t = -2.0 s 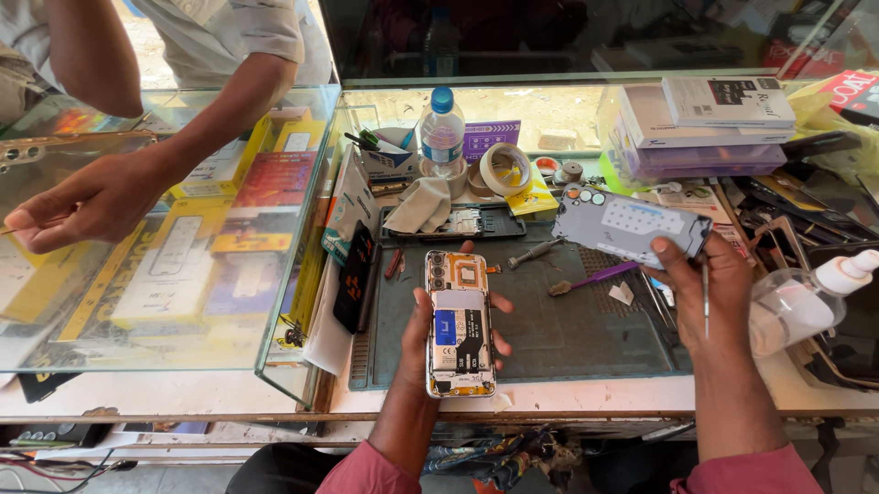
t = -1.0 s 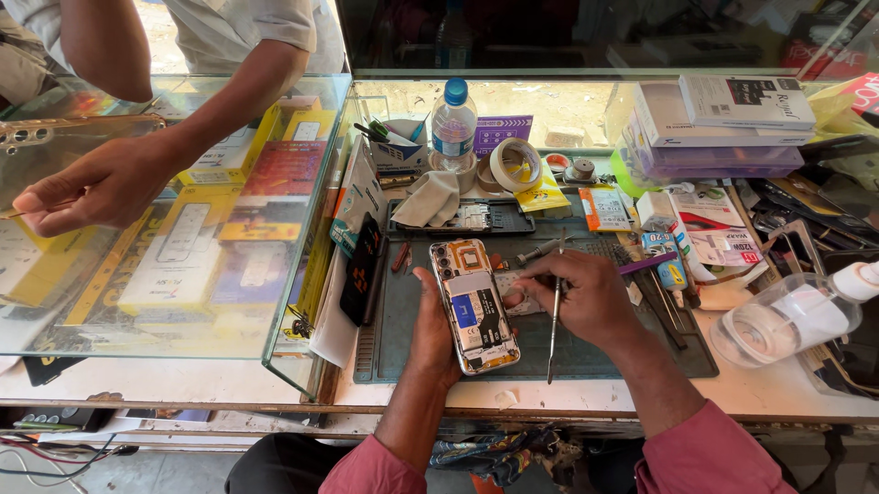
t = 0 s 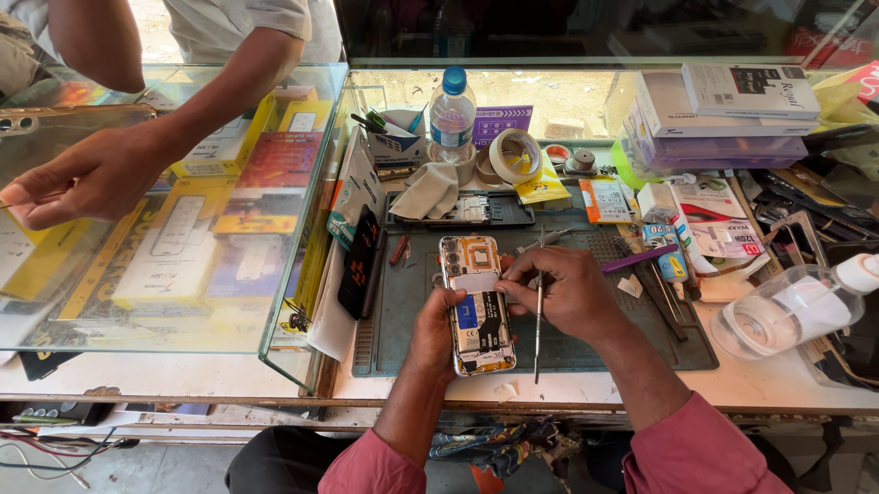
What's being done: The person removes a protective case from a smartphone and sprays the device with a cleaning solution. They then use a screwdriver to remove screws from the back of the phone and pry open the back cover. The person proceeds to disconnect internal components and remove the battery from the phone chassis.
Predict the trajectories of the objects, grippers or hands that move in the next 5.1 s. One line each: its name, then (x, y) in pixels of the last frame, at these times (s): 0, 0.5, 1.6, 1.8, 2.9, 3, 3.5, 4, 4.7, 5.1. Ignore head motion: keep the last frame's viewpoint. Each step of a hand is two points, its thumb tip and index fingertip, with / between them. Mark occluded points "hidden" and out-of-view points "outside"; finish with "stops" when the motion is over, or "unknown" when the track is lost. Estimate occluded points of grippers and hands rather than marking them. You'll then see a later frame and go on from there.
opened smartphone with exposed battery: (477, 305) (480, 308) (478, 307) (476, 307) (491, 307) (494, 306) (507, 290) (505, 277) (477, 285) (494, 336)
thin metal pry tool: (538, 309) (538, 311) (545, 312) (539, 311) (582, 300) (577, 312) (572, 321) (576, 333) (529, 315) (599, 305)
left hand: (461, 290)/(504, 266) (467, 290)/(494, 278) (406, 270)/(494, 270) (406, 267)/(494, 270) (456, 244)/(499, 279) (462, 242)/(494, 277) (489, 288)/(490, 274) (507, 334)/(479, 263) (470, 332)/(451, 258) (475, 380)/(484, 302)
right hand: (502, 288)/(511, 283) (507, 297)/(514, 282) (509, 301)/(512, 279) (505, 304)/(513, 283) (534, 279)/(525, 296) (525, 290)/(516, 300) (528, 288)/(522, 289) (529, 290)/(516, 293) (514, 301)/(514, 285) (576, 284)/(585, 271)

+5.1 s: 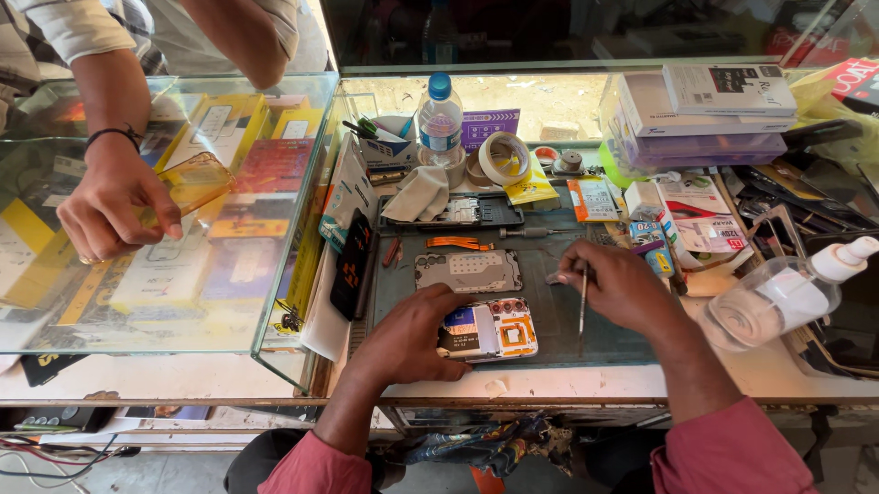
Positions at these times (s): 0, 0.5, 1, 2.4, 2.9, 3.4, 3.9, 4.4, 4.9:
opened smartphone with exposed battery: (479, 331) (481, 313) (480, 311) (471, 307) stops
thin metal pry tool: (582, 299) (573, 257) (563, 258) (555, 211) stops
left hand: (461, 375)/(469, 299) (470, 351)/(477, 284) (469, 354)/(473, 264) (400, 320)/(406, 304) (428, 343)/(431, 304) (468, 359)/(451, 314) (473, 367)/(456, 309) (463, 353)/(434, 287) (455, 344)/(414, 276)
right hand: (561, 280)/(569, 267) (581, 257)/(581, 245) (580, 245)/(571, 231) (490, 257)/(496, 253) (492, 257)/(497, 252) (490, 258)/(497, 256) (488, 268)/(492, 265) (495, 273)/(486, 273) (486, 282)/(484, 283)

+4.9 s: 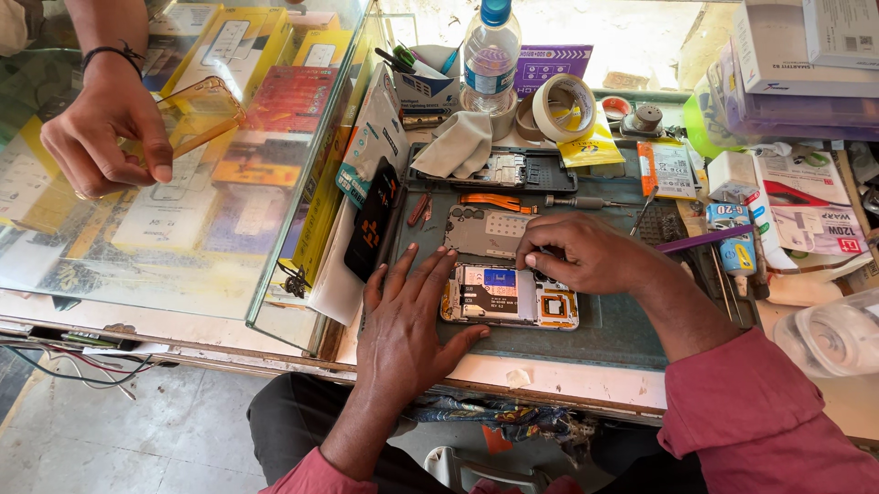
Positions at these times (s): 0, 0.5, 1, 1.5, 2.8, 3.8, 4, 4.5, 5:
left hand: (486, 332)/(447, 251) (482, 325)/(458, 253) (484, 327)/(456, 252) (483, 329)/(452, 250) (475, 328)/(440, 255) (480, 327)/(454, 262) (481, 327)/(454, 262) (479, 329)/(458, 264) (481, 330)/(461, 263)
right hand: (529, 263)/(526, 263) (531, 260)/(532, 260) (529, 265)/(532, 266) (519, 271)/(524, 266) (519, 309)/(533, 301) (555, 303)/(548, 288) (557, 303)/(553, 287) (587, 297)/(577, 286) (610, 293)/(600, 288)

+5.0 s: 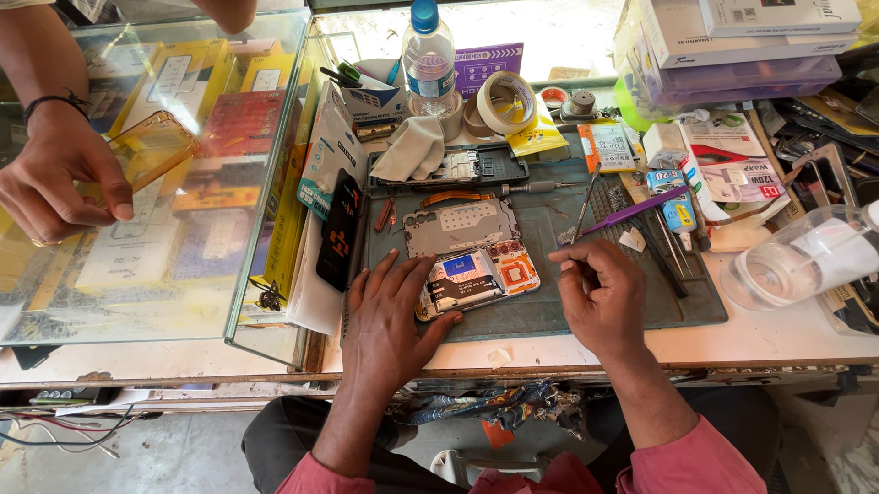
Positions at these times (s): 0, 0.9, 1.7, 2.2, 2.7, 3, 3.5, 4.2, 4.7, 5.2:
left hand: (456, 316)/(427, 256) (458, 317)/(426, 246) (460, 323)/(448, 244) (458, 320)/(450, 242) (457, 320)/(449, 243) (459, 320)/(449, 243) (459, 321)/(441, 239) (458, 321)/(435, 236) stops
right hand: (568, 261)/(558, 258) (508, 281)/(522, 282) (516, 281)/(530, 281) stops

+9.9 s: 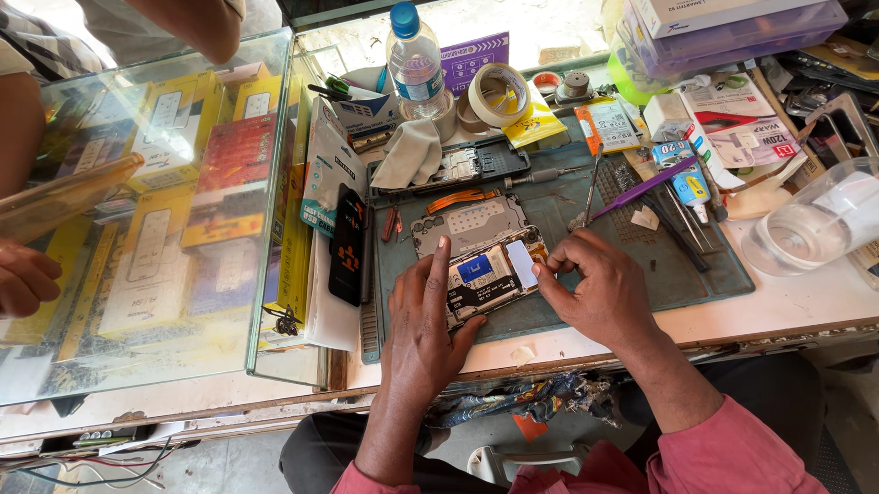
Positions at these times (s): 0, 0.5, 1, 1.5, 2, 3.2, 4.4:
left hand: (480, 322)/(440, 240) (479, 321)/(432, 239) stops
right hand: (539, 267)/(558, 272) (538, 268)/(555, 272) (538, 269)/(556, 272) (537, 269)/(555, 272) (536, 269)/(553, 271) (537, 268)/(554, 272) (582, 247)/(582, 266)

